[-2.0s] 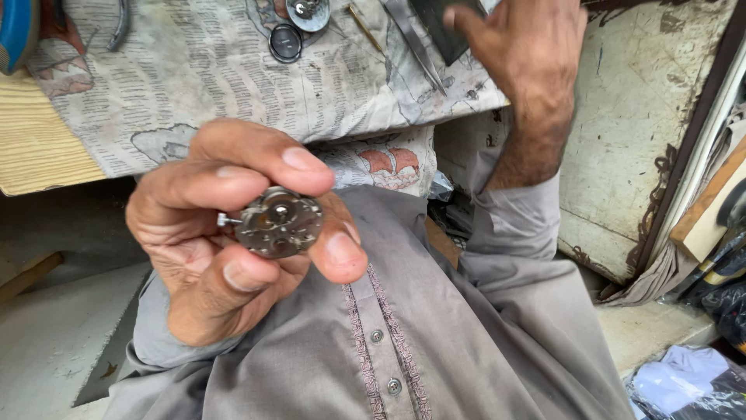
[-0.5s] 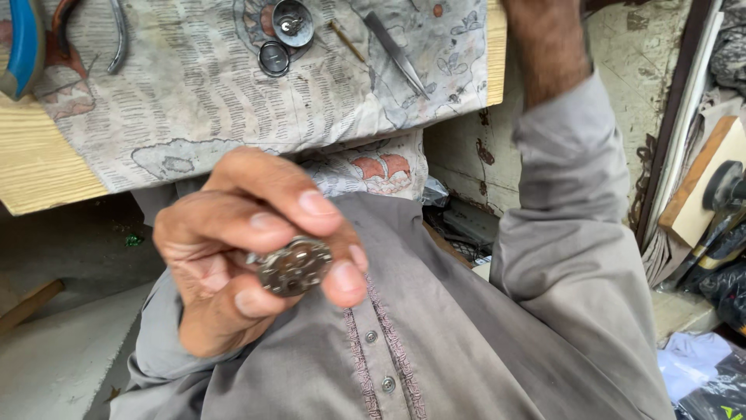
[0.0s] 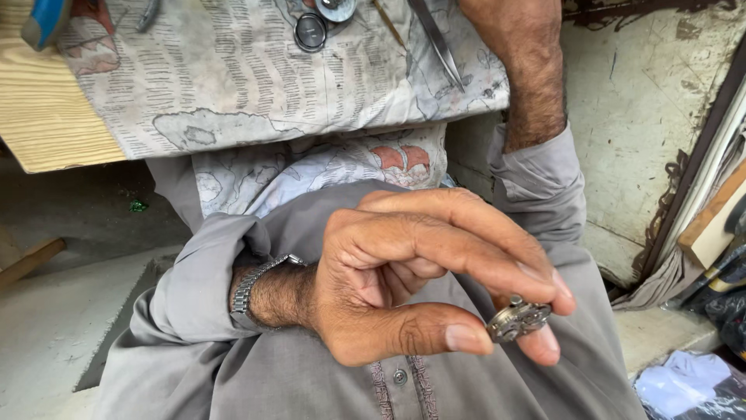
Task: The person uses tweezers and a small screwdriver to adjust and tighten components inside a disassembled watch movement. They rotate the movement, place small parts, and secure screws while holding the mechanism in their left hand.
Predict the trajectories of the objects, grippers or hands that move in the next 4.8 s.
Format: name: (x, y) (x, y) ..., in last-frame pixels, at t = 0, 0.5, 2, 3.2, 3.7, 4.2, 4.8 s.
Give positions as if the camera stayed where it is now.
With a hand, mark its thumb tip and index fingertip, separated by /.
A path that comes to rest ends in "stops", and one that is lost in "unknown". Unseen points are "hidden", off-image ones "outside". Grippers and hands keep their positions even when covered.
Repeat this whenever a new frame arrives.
round metal watch movement: (519, 322) (510, 321) (547, 323) (533, 323) (525, 316) (523, 313) (517, 312)
small brass screwdriver with long shaft: hidden hidden (616, 391) (611, 381) (606, 362) (611, 361) (584, 347)
left hand: (466, 330)/(516, 277) (467, 336)/(505, 291) (514, 347)/(540, 297) (511, 347)/(532, 300) (501, 338)/(518, 296) (505, 342)/(519, 297) (501, 339)/(513, 297)

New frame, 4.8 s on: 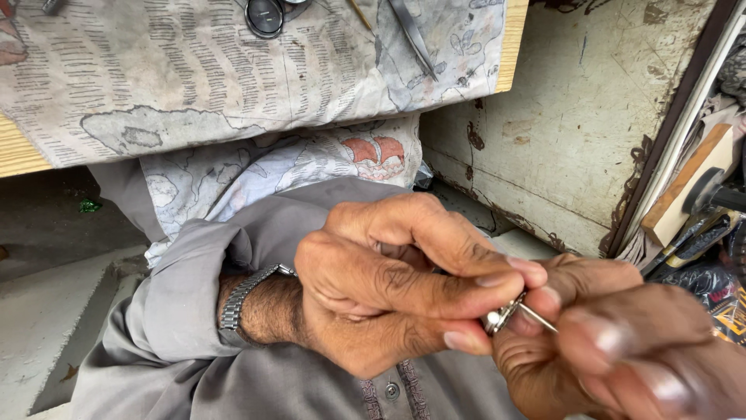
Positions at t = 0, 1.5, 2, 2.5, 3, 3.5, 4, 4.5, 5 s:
round metal watch movement: (504, 315) (509, 331) (508, 335) (511, 334) (536, 324) (540, 328) (513, 329) (507, 325) (517, 330)
small brass screwdriver with long shaft: (563, 336) (595, 366) (601, 375) (607, 375) hidden hidden hidden (418, 5) (418, 5)
small brass screwdriver: (360, 15) (360, 15) (360, 15) (360, 15) (360, 15) (360, 15) (470, 185) (611, 404) (589, 364)
left hand: (487, 342)/(500, 303) (493, 344)/(506, 314) (488, 353)/(498, 317) (484, 354)/(499, 314) (513, 347)/(536, 305) (509, 348)/(536, 304) (482, 354)/(506, 297) (475, 353)/(501, 291) (485, 358)/(507, 295)
right hand: (610, 351)/(520, 349) (585, 373)/(662, 365) (640, 365)/(560, 380) (637, 365)/(614, 381) (570, 82)/(630, 77) unknown

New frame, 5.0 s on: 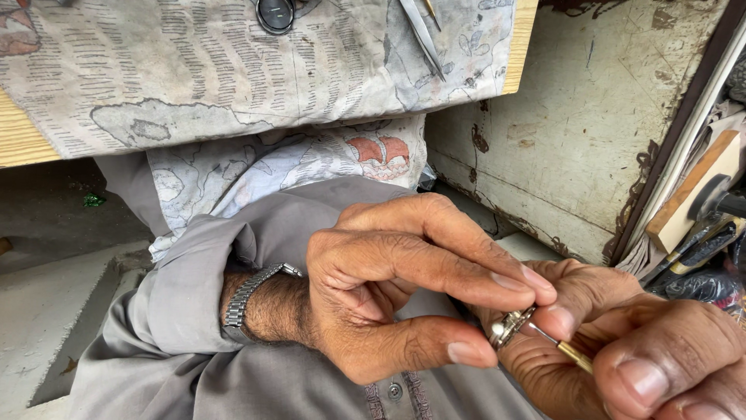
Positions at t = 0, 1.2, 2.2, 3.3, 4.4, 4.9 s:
round metal watch movement: (512, 325) (502, 319) (505, 326) (520, 328) (514, 288) (506, 288)
small brass screwdriver: (586, 365) (587, 351) (583, 362) (590, 372) (575, 364) (555, 354)
left hand: (480, 353)/(503, 291) (491, 341)/(499, 308) (483, 346)/(490, 314) (486, 347)/(501, 300) (521, 308)/(489, 275) (524, 307)/(481, 286)
right hand: (586, 372)/(628, 364) (570, 378)/(647, 380) (544, 381)/(657, 367) (629, 398)/(701, 395) (631, 381)/(547, 330) (581, 362)/(616, 340)

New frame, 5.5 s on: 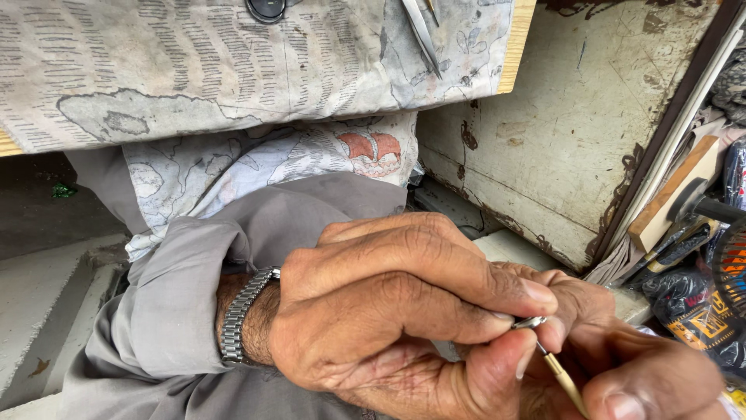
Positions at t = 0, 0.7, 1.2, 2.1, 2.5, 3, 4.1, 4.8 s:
round metal watch movement: (527, 323) (527, 318) (527, 317) (541, 304) (567, 338) (550, 334) (549, 326) (545, 329)
small brass screwdriver: (567, 385) (566, 378) (568, 379) (609, 357) (662, 379) (652, 388) (665, 391) (667, 379)
left hand: (550, 347)/(488, 326) (537, 348)/(493, 323) (540, 346)/(491, 318) (540, 338)/(510, 299) (543, 367)/(550, 318) (524, 376)/(559, 315) (512, 356)/(551, 305) (503, 352)/(536, 309)
right hand: (582, 383)/(625, 378) (567, 376)/(606, 372) (566, 367)/(605, 362) (603, 388)/(642, 377) (615, 385)/(653, 370) (589, 358)/(631, 344) (582, 367)/(622, 356) (624, 358)/(675, 354)

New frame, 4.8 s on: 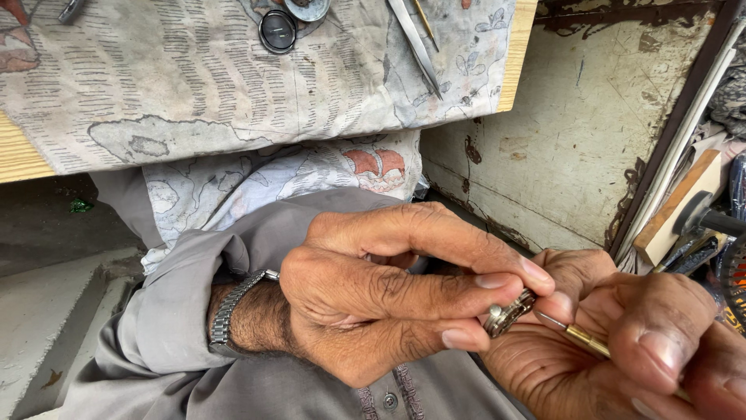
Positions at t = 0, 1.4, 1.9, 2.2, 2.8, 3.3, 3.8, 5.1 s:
round metal watch movement: (511, 314) (492, 308) (506, 337) (498, 333) (499, 330) (495, 321) (522, 334) (474, 299)
steel tweezers: (415, 44) (642, 257) (570, 383) (547, 372) (526, 354) (555, 365) (381, 49) (570, 323)
small brass screwdriver: (606, 351) (421, 5) stops
left hand: (476, 337)/(500, 294) (456, 328)/(486, 276) (468, 349)/(490, 303) (462, 337)/(482, 298) (461, 341)/(484, 297) (459, 333)/(481, 293) (489, 348)/(512, 312) (443, 308)/(469, 267)
right hand: (595, 349)/(641, 343) (643, 304)/(677, 288) (553, 377)/(618, 388) (521, 340)/(579, 386) (502, 312)/(529, 367) (531, 329)/(581, 373) (356, 50)/(372, 35) (546, 348)/(600, 311)

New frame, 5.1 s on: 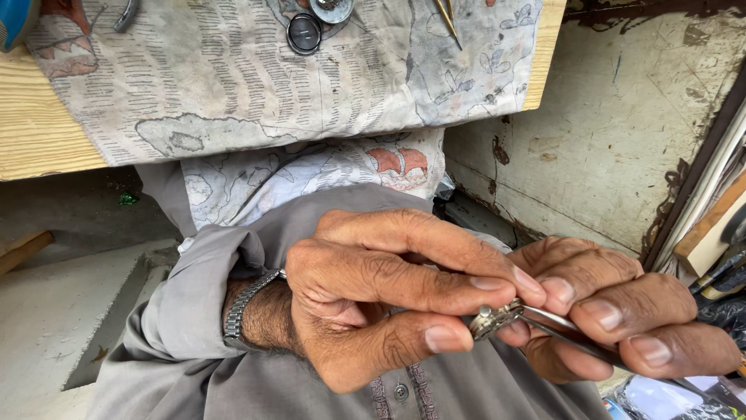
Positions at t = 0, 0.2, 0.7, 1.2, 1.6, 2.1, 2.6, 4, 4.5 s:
round metal watch movement: (495, 320) (497, 315) (502, 297) (501, 313) (503, 317) (541, 329) (535, 320) (378, 322) (399, 314)
steel tweezers: (600, 352) (598, 348) (614, 265) (554, 354) (548, 340) (380, 106) (370, 74) (482, 85) (483, 86)
left hand: (462, 326)/(491, 287) (462, 319)/(490, 283) (468, 304)/(492, 274) (465, 316)/(494, 280) (465, 325)/(494, 290) (506, 346)/(541, 305) (505, 347)/(537, 292) (315, 344)/(346, 283) (330, 324)/(362, 278)
right hand: (573, 369)/(634, 334) (578, 365)/(637, 332) (642, 283)/(639, 242) (542, 346)/(578, 358) (542, 326)/(584, 364) (388, 104)/(402, 100) (357, 45)/(371, 36) (467, 62)/(474, 50) unknown

